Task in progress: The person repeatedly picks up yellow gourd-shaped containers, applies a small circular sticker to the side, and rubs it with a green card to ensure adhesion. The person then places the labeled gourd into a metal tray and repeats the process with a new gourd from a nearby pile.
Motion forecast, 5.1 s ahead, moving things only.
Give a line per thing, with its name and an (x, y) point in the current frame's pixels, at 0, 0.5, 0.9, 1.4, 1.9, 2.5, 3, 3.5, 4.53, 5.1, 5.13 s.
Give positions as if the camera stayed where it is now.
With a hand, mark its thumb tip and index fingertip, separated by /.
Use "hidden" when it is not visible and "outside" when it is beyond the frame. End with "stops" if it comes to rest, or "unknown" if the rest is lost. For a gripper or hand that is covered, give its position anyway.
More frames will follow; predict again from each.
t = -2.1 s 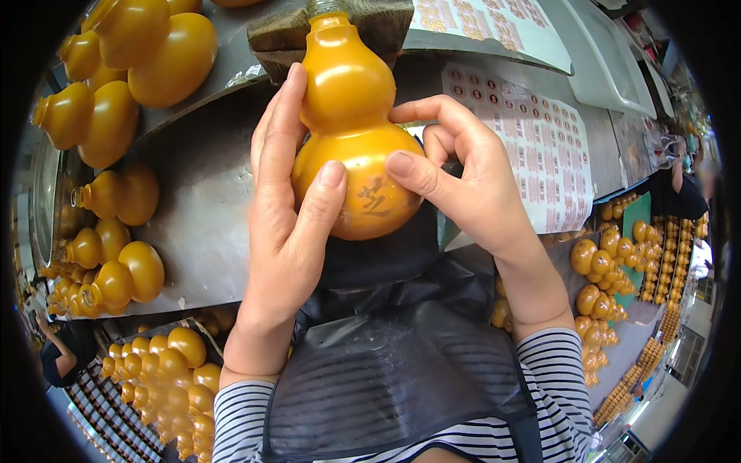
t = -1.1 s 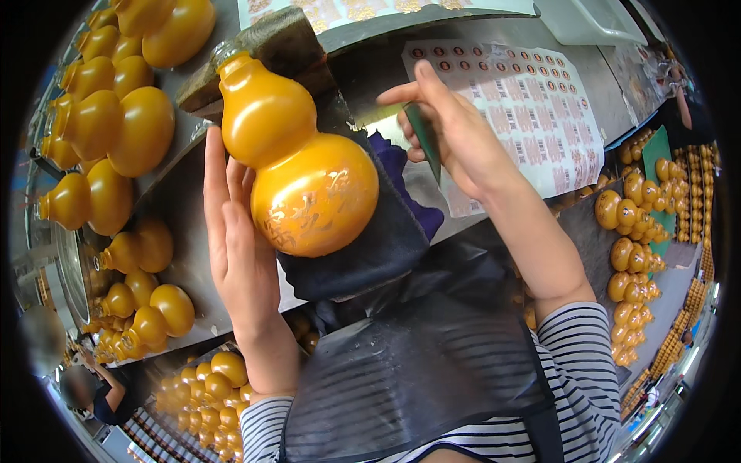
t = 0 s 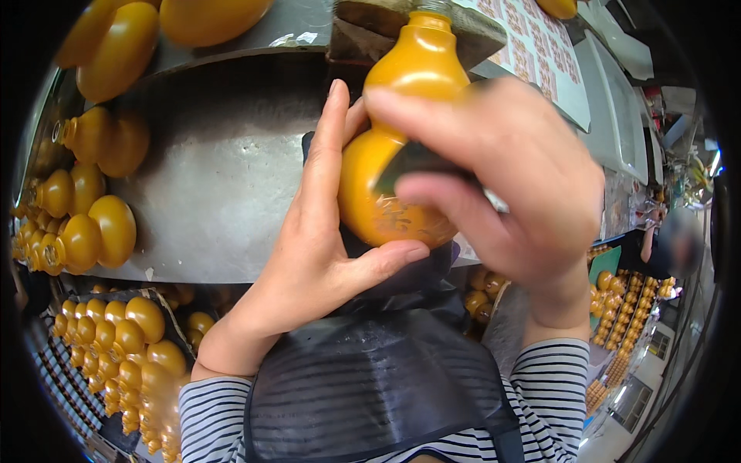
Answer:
yellow gourd-shaped bottle: (408, 130) (402, 143) (420, 149) (415, 144) (418, 137) (413, 139) (352, 145) (407, 141) (421, 136) stops
green squeegee card: (419, 168) (416, 206) (412, 265) (489, 229) (485, 135) (474, 177) (554, 174) (558, 222) (513, 194) stops
small round blue and gold sticker: hidden hidden hidden hidden hidden hidden (535, 143) (518, 157) (434, 103) stops
left hand: (417, 252)/(339, 91) (323, 224)/(348, 92) (394, 280)/(357, 93) (435, 277)/(322, 88) (436, 194)/(372, 38) (410, 168)/(358, 42) (287, 92)/(289, 59) (393, 114)/(367, 47) (430, 91)/(388, 46) (424, 88)/(380, 51) (424, 88)/(380, 49)
right hand: (414, 190)/(398, 108) (414, 234)/(384, 240) (403, 289)/(398, 300) (468, 219)/(486, 176) (462, 157)/(477, 109) (481, 170)/(488, 161) (538, 144)/(543, 138) (533, 158)/(537, 160) (442, 99)/(468, 110) stops

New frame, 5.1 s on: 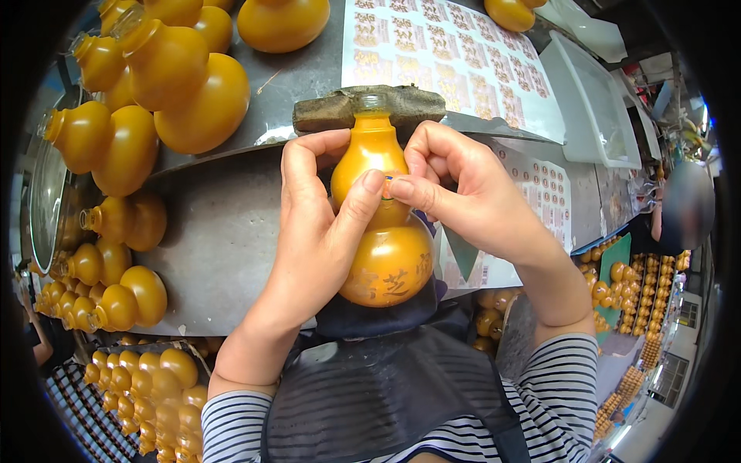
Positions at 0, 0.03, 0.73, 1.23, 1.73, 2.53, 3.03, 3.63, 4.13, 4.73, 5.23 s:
yellow gourd-shaped bottle: (381, 218) (379, 218) (384, 228) (382, 214) (380, 216) (371, 219) (304, 258) (370, 319) (557, 334) stops
yellow gourd-shaped bottle: (509, 13) (509, 13) (509, 13) (509, 13) (509, 13) (509, 13) (509, 13) (509, 13) (509, 13) outside (537, 12)
green squeegee card: (462, 251) (462, 251) (396, 152) (386, 243) (433, 147) (397, 126) hidden hidden hidden hidden hidden
left hand: (379, 176)/(343, 139) (378, 177)/(342, 138) (405, 205)/(346, 142) (326, 151)/(346, 131) (387, 158)/(346, 130) (369, 152)/(345, 126) (266, 148)/(285, 121) (323, 247)/(332, 226) (429, 95)/(432, 85) outside outside
right hand: (393, 183)/(419, 184) (395, 181)/(419, 182) (385, 154)/(338, 113) (410, 232)/(403, 217) (416, 128)/(417, 96) (389, 124)/(402, 102) (348, 239)/(346, 219) (449, 338)/(475, 309) (579, 336)/(576, 341) (601, 324)/(598, 326) (613, 245)/(609, 244)

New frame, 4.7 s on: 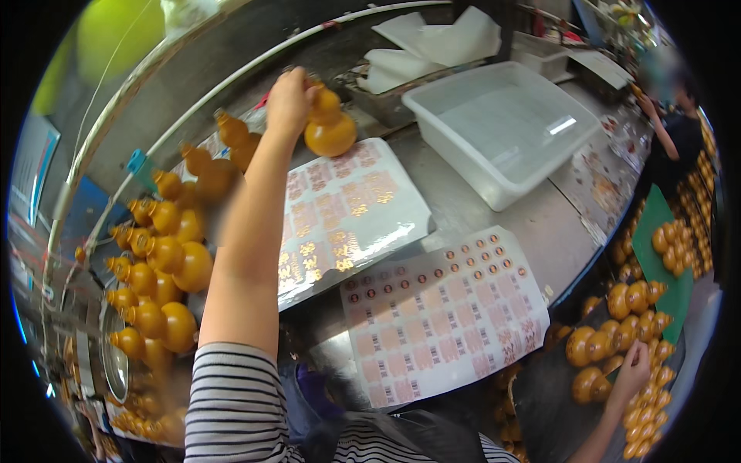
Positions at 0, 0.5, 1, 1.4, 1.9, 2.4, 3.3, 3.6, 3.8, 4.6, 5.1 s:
yellow gourd-shaped bottle: (328, 123) (279, 169) (80, 359) (129, 347) (133, 350) (128, 351) (113, 358) (115, 348) (108, 357) (241, 392) (276, 358)
barcode label decal: hidden hidden hidden hidden hidden hidden (456, 361) (461, 369) (459, 369) (397, 382) (377, 382)
left hand: (317, 91)/(306, 79) (237, 131)/(237, 123) (53, 362)/(57, 369) (104, 354)/(109, 362) (119, 370)/(118, 376) (121, 368)/(115, 373) (99, 362)/(96, 367) (108, 359)/(105, 355) (90, 357)/(87, 356) (178, 357)/(182, 345) (281, 417)/(237, 379)
right hand: (636, 343)/(635, 346) (576, 275)/(574, 274) (487, 267)/(490, 270) (515, 288)/(522, 294) (496, 290)/(504, 296) (488, 318)/(498, 318) (466, 380)/(463, 361) (469, 381)/(467, 372) (465, 378)/(466, 372) (406, 385)/(407, 381) (381, 378)/(380, 378)

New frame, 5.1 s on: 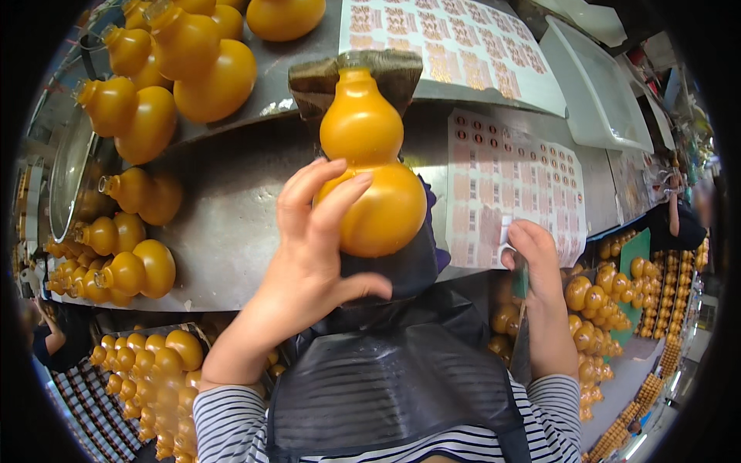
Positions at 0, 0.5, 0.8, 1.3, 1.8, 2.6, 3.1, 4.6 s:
green squeegee card: (520, 278) hidden hidden hidden hidden hidden (484, 173) (445, 230)
barcode label decal: (498, 231) (383, 241) (381, 236) (382, 234) (384, 233) stops
left hand: (378, 258)/(364, 168) (359, 256)/(353, 183) (380, 268)/(361, 202) (372, 246)/(374, 203) (381, 256)/(378, 214) (384, 258)/(375, 201) (410, 264)/(324, 149) (376, 228)/(351, 179)
right hand: (508, 227)/(500, 229) (409, 274)/(404, 261) (417, 271)/(407, 241) (390, 257)/(393, 206) (395, 258)/(399, 206) (392, 262)/(395, 202) (475, 164)/(471, 115) (437, 217)/(463, 197)

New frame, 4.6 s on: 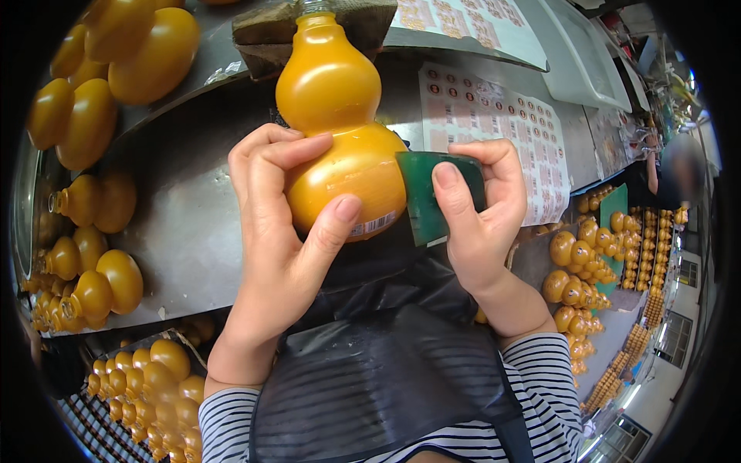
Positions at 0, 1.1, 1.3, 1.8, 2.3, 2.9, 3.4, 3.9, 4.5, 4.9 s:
yellow gourd-shaped bottle: (339, 135) (328, 132) (332, 135) (337, 130) (325, 133) (318, 141) (326, 135) (337, 130) (334, 126) (333, 125)
green squeegee card: (438, 194) (354, 137) (382, 142) (330, 247) (430, 166) (515, 95) hidden hidden hidden hidden
barcode label decal: (365, 197) (352, 201) (361, 200) (354, 192) (343, 193) hidden hidden hidden hidden hidden
gold Chinese character decal: hidden hidden hidden (493, 20) (493, 20) (491, 30) (505, 51) (436, 190) (352, 183) (349, 183)
left hand: (355, 199)/(319, 143) (395, 244)/(311, 135) (377, 221)/(307, 140) (256, 186)/(296, 140) (290, 159)/(287, 145) (316, 230)/(314, 163) (327, 224)/(336, 155) (335, 216)/(329, 131) (340, 207)/(341, 165) (348, 215)/(347, 159)
right hand: (428, 179)/(456, 154) (340, 151)/(333, 114) (366, 142)/(369, 108) (355, 248)/(359, 240) (397, 152)/(405, 140) (510, 45)/(495, 35) (508, 69)/(509, 61) (442, 211)/(441, 193) (381, 202)/(375, 158) (379, 212)/(378, 154)

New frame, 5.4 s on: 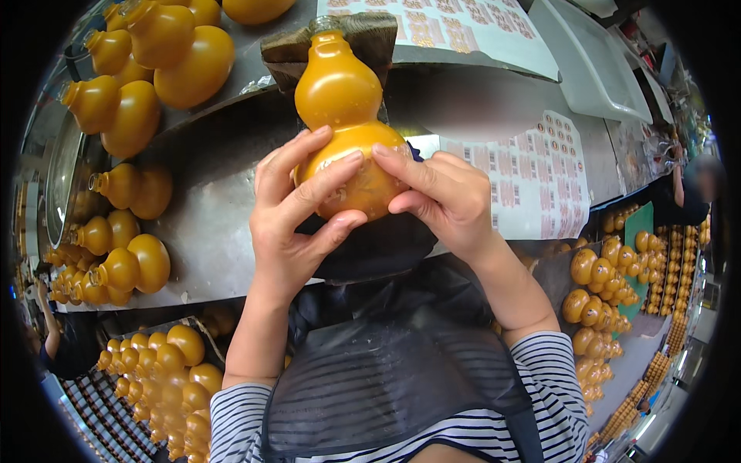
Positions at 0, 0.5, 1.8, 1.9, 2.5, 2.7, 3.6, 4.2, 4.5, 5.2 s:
green squeegee card: hidden hidden (381, 225) (380, 226) (447, 208) (444, 211) (458, 140) (379, 136) (381, 171) (418, 177)
left hand: (366, 216)/(355, 159) (358, 212)/(351, 161) (318, 200)/(348, 145) (317, 196)/(345, 142) (355, 155)/(300, 86) (359, 153)/(302, 86) (332, 152)/(297, 82) (384, 205)/(295, 95) (345, 187)/(290, 92) (369, 190)/(286, 96)
right hand: (387, 204)/(377, 152) (384, 202)/(377, 144) (374, 262)/(360, 257) (373, 264)/(359, 260) (385, 151)/(391, 130) (386, 148)/(388, 131) (464, 116)/(457, 97) (367, 140)/(356, 97) (390, 206)/(380, 195) (422, 222)/(432, 219)

